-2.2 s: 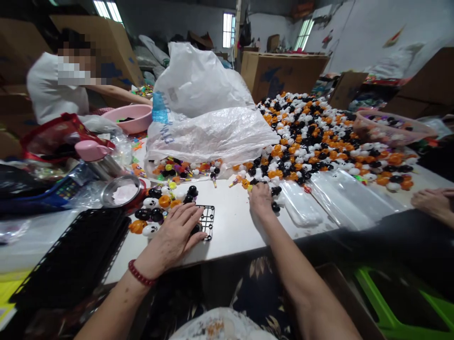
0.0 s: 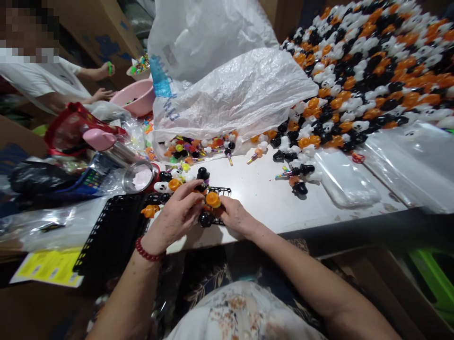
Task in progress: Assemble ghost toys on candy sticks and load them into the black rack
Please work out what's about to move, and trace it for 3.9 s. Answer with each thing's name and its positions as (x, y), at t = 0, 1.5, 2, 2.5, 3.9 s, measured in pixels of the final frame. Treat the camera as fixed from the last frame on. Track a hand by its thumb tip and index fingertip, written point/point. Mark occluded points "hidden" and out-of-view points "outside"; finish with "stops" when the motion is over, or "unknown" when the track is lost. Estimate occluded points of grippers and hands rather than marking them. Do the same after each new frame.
black and orange ghost candy stick: (298, 187) hidden (277, 183) (241, 190) (214, 186)
left hand: (201, 204)/(207, 199) (225, 262)/(242, 235) unknown
right hand: (218, 209)/(215, 209) (277, 190)/(279, 181) (271, 184)/(280, 173) (252, 179)/(252, 178) (233, 191)/(230, 191)

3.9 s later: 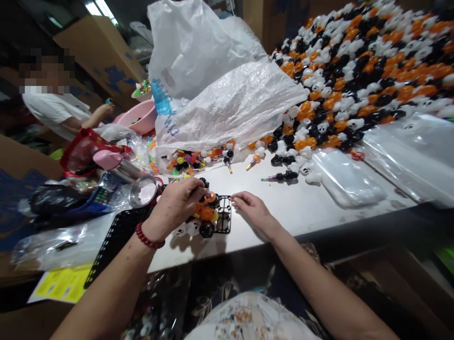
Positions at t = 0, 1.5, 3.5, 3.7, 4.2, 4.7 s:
black ghost candy stick: (285, 177) (253, 181) (263, 193) (261, 192) (245, 200) (235, 201)
left hand: (204, 190)/(205, 191) (218, 214)/(216, 213) (214, 194)/(214, 194) (216, 199)/(214, 202) (213, 202)/(215, 205) (207, 198)/(219, 190)
right hand: (233, 199)/(231, 199) (260, 193)/(262, 192) (249, 201)/(249, 196) (248, 202)/(247, 197) (242, 206)/(242, 208) unknown

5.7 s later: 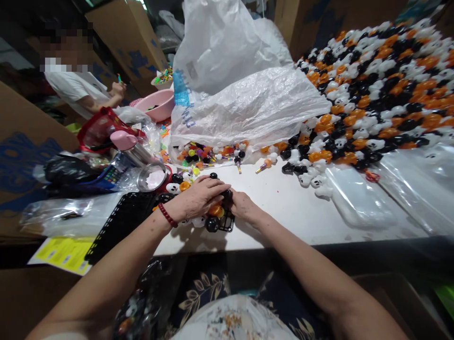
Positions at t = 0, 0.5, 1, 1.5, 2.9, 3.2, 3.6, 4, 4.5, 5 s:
black plastic rack: (213, 213) (213, 216) (206, 220) (202, 216) (204, 219) (204, 218) (201, 212) (201, 216) stops
black ghost candy stick: (226, 199) (228, 202) hidden hidden (214, 205) stops
white and orange ghost candy stick: (267, 163) (267, 163) (267, 163) (263, 164) (217, 192) hidden hidden hidden hidden hidden
black ghost head: (287, 169) (287, 169) (287, 169) (287, 169) (287, 169) (287, 169) (287, 169) (288, 163) (238, 209) (245, 214)
left hand: (222, 196)/(233, 190) (231, 207)/(235, 197) (225, 209)/(223, 212) (222, 214)/(229, 208) (207, 204)/(218, 189) (210, 206)/(219, 195) (210, 207)/(216, 193) (235, 243)/(246, 219) (245, 202)/(242, 201) (239, 204)/(244, 211)
right hand: (226, 201)/(220, 194) (220, 207)/(217, 203) (216, 210)/(212, 208) (255, 170)/(259, 168) (214, 192)/(211, 199) (216, 196)/(213, 203) (230, 190)/(227, 191) (288, 170)/(281, 165) (249, 198)/(240, 191) (241, 166)/(237, 159)

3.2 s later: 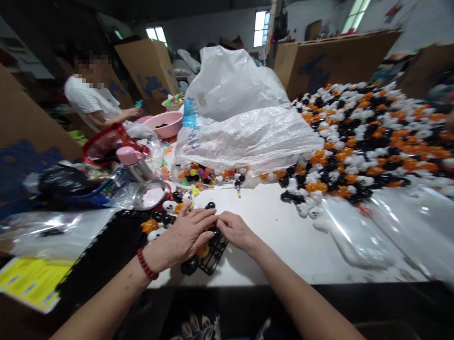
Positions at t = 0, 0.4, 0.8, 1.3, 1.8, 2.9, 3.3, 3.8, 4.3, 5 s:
black ghost head: (286, 197) (286, 197) (287, 191) (235, 239) (242, 248) (245, 247) (249, 248) (248, 245) (250, 240) (253, 242)
candy stick with black body: (238, 186) (238, 186) (238, 186) (238, 186) (238, 188) (256, 249) (257, 249) (254, 246) (257, 246) (263, 247)
left hand: (209, 233)/(218, 221) (208, 234)/(215, 218) (234, 281)/(248, 252) (244, 230)/(240, 227) (238, 232)/(242, 239) (244, 233)/(245, 241) (248, 234)/(248, 241) (246, 234)/(248, 239) (250, 236)/(252, 232) (259, 242)/(254, 234)
right hand: (214, 221)/(211, 229) (229, 215)/(226, 216) (286, 198)/(279, 192) (248, 226)/(239, 217) (240, 191)/(237, 183) (259, 251)/(254, 247) (262, 250)/(258, 248) (255, 247)/(248, 246) (262, 252)/(256, 242) (265, 249)/(264, 248)

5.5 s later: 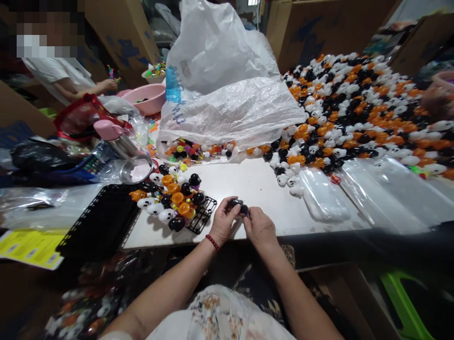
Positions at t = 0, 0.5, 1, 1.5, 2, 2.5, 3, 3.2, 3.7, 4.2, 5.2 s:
black plastic rack: (186, 209) (186, 209) (186, 209) (190, 209) (192, 209) (193, 210) (188, 210) (186, 210) (189, 209) (183, 209) (169, 202)
black ghost head: (234, 205) (240, 198) (220, 182) (212, 182) (205, 190) hidden hidden hidden (183, 181) stops
candy stick with black body: (245, 211) (246, 206) (221, 191) (214, 190) (208, 197) hidden hidden hidden hidden hidden hidden
left hand: (239, 206)/(237, 199) (230, 203)/(230, 194) (194, 219)/(201, 203) (193, 189)/(197, 189) (199, 189)/(205, 185) (206, 202)/(215, 189) (201, 193)/(211, 182) (200, 226)/(213, 206) (222, 230)/(220, 211) (218, 227)/(217, 211) (205, 211)/(204, 199)
right hand: (248, 216)/(246, 214) (242, 209)/(241, 208) (212, 195)/(213, 192) (208, 195)/(208, 190) (210, 198)/(206, 194) unknown

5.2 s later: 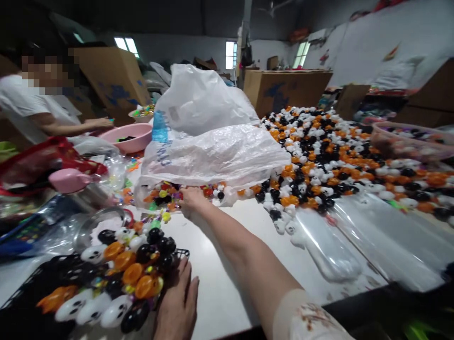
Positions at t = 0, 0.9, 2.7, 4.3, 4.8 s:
candy stick with red body: hidden (245, 208) hidden (319, 314) (319, 319)
white and orange ghost candy stick: hidden hidden outside (264, 269) (264, 269)
white ghost head: (298, 240) (298, 240) (298, 240) (302, 243) (279, 292)
left hand: (195, 283)/(193, 263) (195, 278)/(195, 267) outside (312, 249)/(308, 240) (297, 320)/(294, 304)
right hand: (179, 202)/(182, 194) (237, 210)/(240, 197) unknown

